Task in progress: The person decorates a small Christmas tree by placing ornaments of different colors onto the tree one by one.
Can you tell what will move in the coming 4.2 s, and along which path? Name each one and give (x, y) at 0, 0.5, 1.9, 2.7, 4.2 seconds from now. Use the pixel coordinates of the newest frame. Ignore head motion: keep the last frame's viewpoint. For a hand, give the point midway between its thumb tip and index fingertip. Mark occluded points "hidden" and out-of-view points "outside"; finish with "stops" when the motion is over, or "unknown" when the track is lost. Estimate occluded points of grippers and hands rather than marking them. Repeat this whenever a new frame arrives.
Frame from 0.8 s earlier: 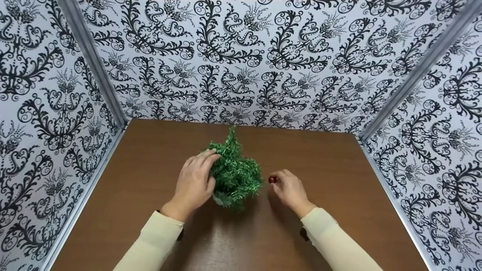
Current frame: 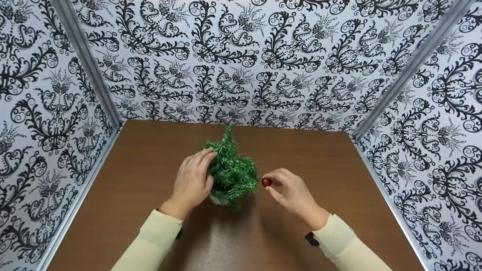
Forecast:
small red ball ornament: (266, 181) (252, 191) (240, 191) (240, 202) (238, 204)
left hand: (213, 165) (215, 165) (236, 192) (230, 193) (228, 197)
right hand: (266, 186) (252, 193) (243, 194) (242, 205) (241, 201)

